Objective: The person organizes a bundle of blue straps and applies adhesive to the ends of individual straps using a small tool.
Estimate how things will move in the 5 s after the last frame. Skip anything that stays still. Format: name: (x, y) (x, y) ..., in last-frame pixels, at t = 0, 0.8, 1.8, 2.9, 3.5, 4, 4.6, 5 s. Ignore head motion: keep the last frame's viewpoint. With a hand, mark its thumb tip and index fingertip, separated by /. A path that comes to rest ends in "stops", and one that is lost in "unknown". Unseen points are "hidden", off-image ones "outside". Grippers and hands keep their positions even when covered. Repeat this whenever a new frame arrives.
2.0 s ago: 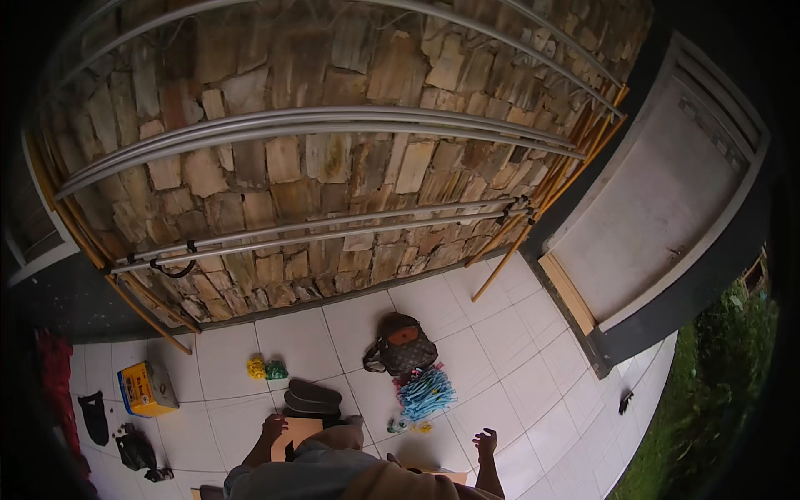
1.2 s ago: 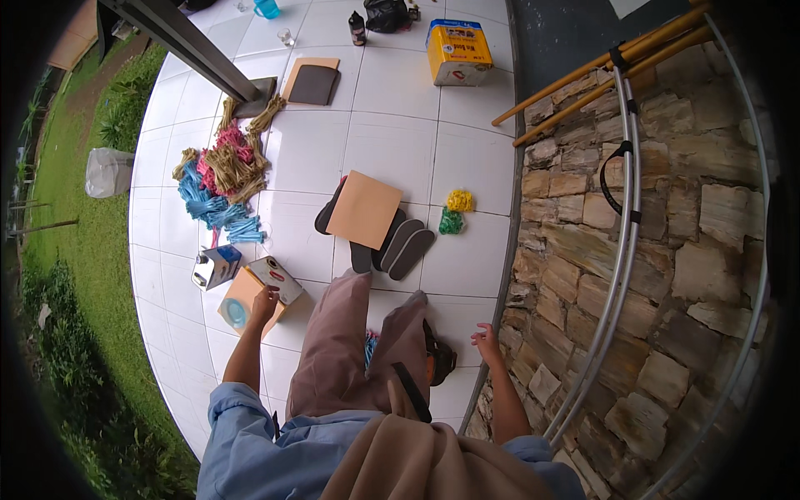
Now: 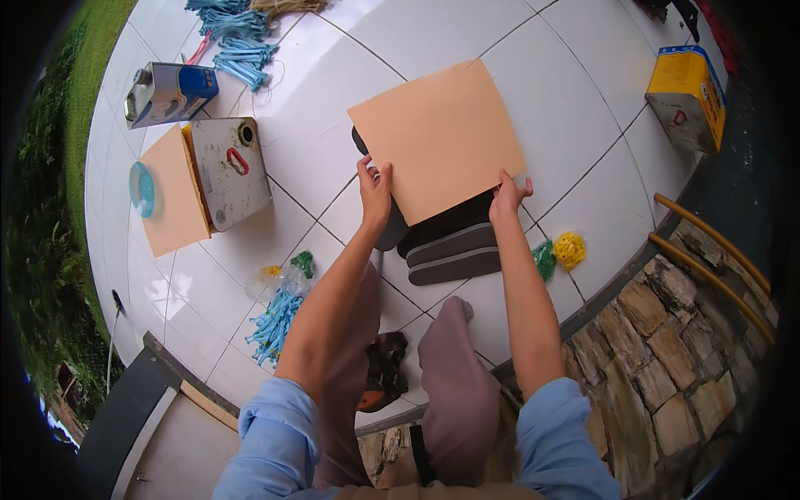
peach ribbed rubber sheet: (438, 137) (427, 112) (427, 112) (427, 112) (427, 112) (427, 112) (423, 106) (424, 138)
stack of grey sandal soles: (454, 255) (461, 252) (495, 242) (466, 199) (466, 193) (446, 178) (433, 168) (466, 193)
stack of black sandal soles: (435, 226) (449, 205) (463, 198) (447, 184) hidden hidden hidden hidden
left hand: (386, 161)/(376, 155) (416, 205)/(394, 168) (456, 203)/(448, 163) (468, 202)/(466, 166) (431, 215)/(420, 179) (409, 201)/(378, 173) (362, 168)/(359, 154) (385, 162)/(354, 135)
right hand: (499, 167)/(525, 178) (465, 251)/(491, 279) (496, 240)/(533, 263) (489, 207)/(509, 225) (542, 194)/(561, 205) (492, 165)/(517, 148) (499, 124)/(530, 105) (489, 164)/(520, 136)

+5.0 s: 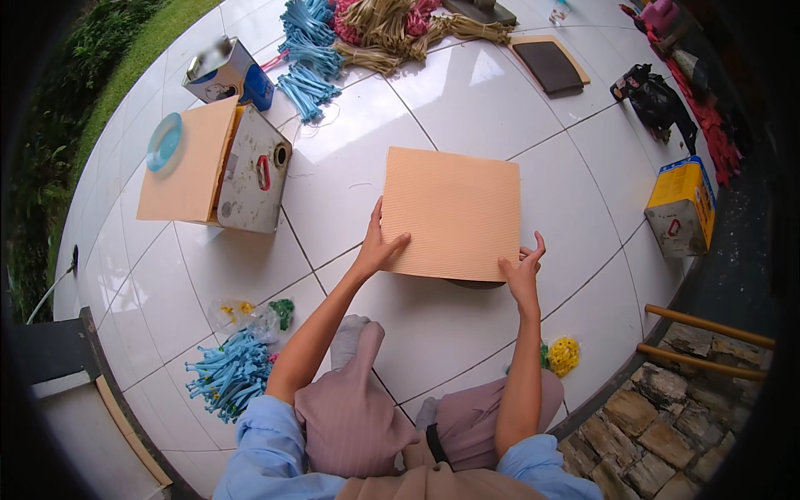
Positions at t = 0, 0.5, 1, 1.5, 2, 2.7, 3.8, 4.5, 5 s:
peach ribbed rubber sheet: (451, 214) (452, 211) (453, 207) (455, 202) (446, 203) (439, 181) (439, 181) hidden hidden
stack of grey sandal soles: (472, 282) (443, 265) (415, 248) (389, 233) hidden hidden hidden hidden hidden
left hand: (408, 228)/(381, 197) (463, 241)/(468, 198) (407, 222)/(371, 195) (396, 229)/(380, 238) (276, 357)/(270, 351) (209, 334)/(219, 323) (213, 169)/(210, 175) (128, 194)/(127, 194) (140, 185)/(136, 187)
right hand: (501, 256)/(534, 234) (522, 263)/(504, 244) (558, 244)/(571, 238) (429, 211)/(434, 177) (464, 224)/(478, 201) (534, 245)/(534, 235) (253, 58)/(254, 66) (187, 90)/(182, 94) (197, 110)/(191, 110)

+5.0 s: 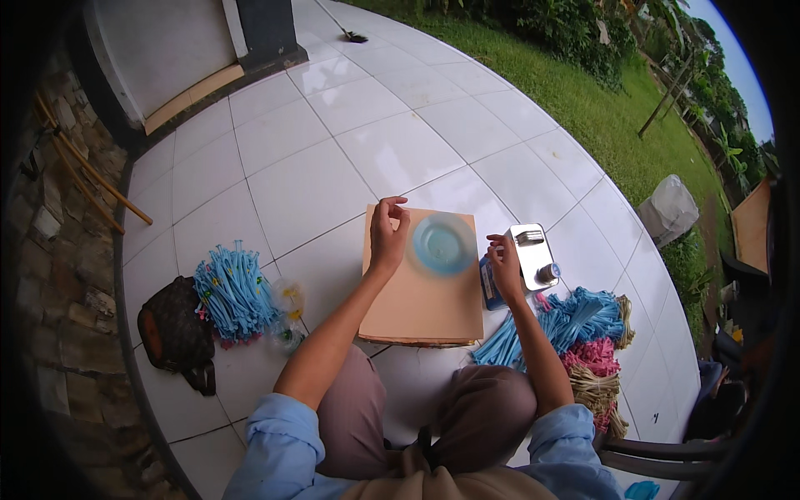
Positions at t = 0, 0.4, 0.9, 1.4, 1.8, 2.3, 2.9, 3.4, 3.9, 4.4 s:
smooth peach foam sheet: (422, 275) (429, 270) (434, 246) stops
blue V-shaped sandal strap: hidden hidden hidden hidden hidden (524, 334) (601, 339) (578, 282) (541, 264) (534, 265)
left hand: (406, 212)/(404, 204) (408, 282)/(365, 252) (413, 261)/(372, 232) (520, 313)/(527, 298) (486, 358)/(491, 334) (494, 349)/(510, 328) (580, 335)/(574, 328) (564, 288)/(569, 291) (510, 268)/(510, 302) (510, 269)/(506, 312)
right hand: (488, 248)/(490, 237) (459, 295)/(482, 268) (466, 269)/(500, 249) (537, 304)/(535, 296) (502, 359)/(516, 345) (524, 350)/(541, 341) (609, 346)/(634, 310) (584, 290)/(619, 242) (569, 274)/(564, 242) (587, 266)/(589, 261)

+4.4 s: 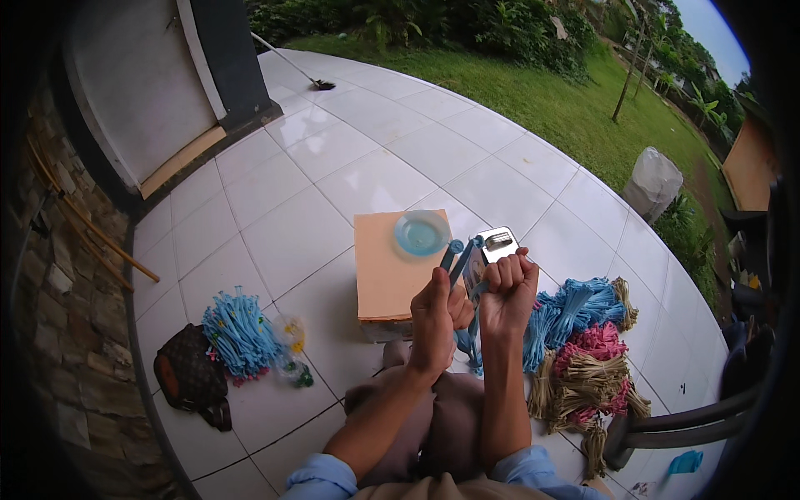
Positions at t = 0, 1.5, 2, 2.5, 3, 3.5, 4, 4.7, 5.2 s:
translucent blue plate: (421, 234) (421, 234) (421, 234) (421, 234) (421, 234) (421, 234) (421, 234) (418, 246) (397, 234)
blue V-shaped sandal strap: (464, 260) (514, 275) (492, 260) (473, 265) (455, 261) (449, 276) (449, 288) (451, 293) (454, 286)
left hand: (433, 265)/(443, 305) (396, 243)/(399, 235) (453, 228)/(463, 204) (430, 249)/(430, 241) (394, 282)/(403, 270) (375, 264)/(351, 245) (376, 274)/(350, 250) (397, 247)/(391, 226) (385, 239)/(382, 221)
right hand: (524, 252)/(525, 247) (531, 272)/(550, 253) (505, 276)/(504, 248) (493, 293)/(483, 256) (467, 268)/(470, 241) (453, 267)/(467, 241) (456, 280)/(470, 250) (455, 291)/(458, 276) (462, 276)/(471, 266)

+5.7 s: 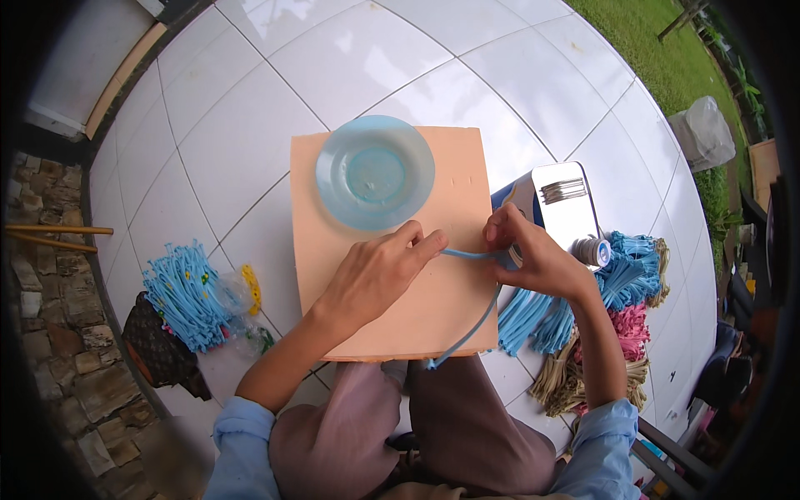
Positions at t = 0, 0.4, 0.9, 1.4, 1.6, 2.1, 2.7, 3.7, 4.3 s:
blue V-shaped sandal strap: (488, 259) (488, 242) (493, 244) (498, 259) (499, 262) (482, 226) (472, 220) (477, 221) (467, 221)
left hand: (424, 255)/(434, 244) (419, 254)/(438, 236) (421, 244)/(449, 237) (416, 252)/(435, 240) (427, 253)/(434, 250) (415, 250)/(437, 228) (411, 241)/(436, 221) (413, 241)/(437, 222) (417, 261)/(438, 224)
right hand: (492, 270)/(497, 238) (502, 236)/(509, 211) (505, 253)/(509, 225) (511, 275)/(523, 241) (508, 281)/(515, 249) (501, 246)/(520, 220) (495, 243)/(515, 219) (487, 249)/(511, 238) (491, 244)/(493, 221)

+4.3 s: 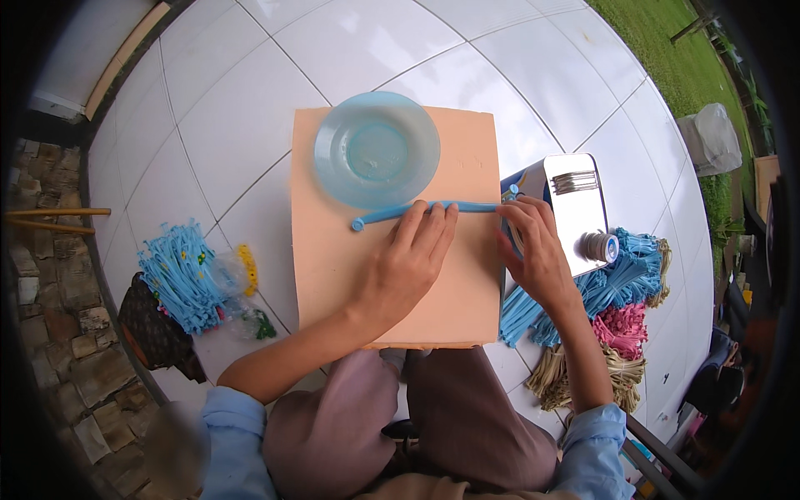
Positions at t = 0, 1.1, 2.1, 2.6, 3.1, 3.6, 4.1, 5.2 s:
translucent blue plate: (376, 151) (455, 136) (470, 133) stops
blue V-shaped sandal strap: (478, 207) (477, 208) (471, 207) (467, 207) (464, 206) (459, 206) (472, 200) outside
right hand: (501, 233)/(505, 209) (500, 126)/(509, 98) (469, 186)/(479, 162) (485, 237)/(481, 209) (485, 239)/(479, 208) (504, 169)/(510, 145) (497, 219)/(505, 190) unknown

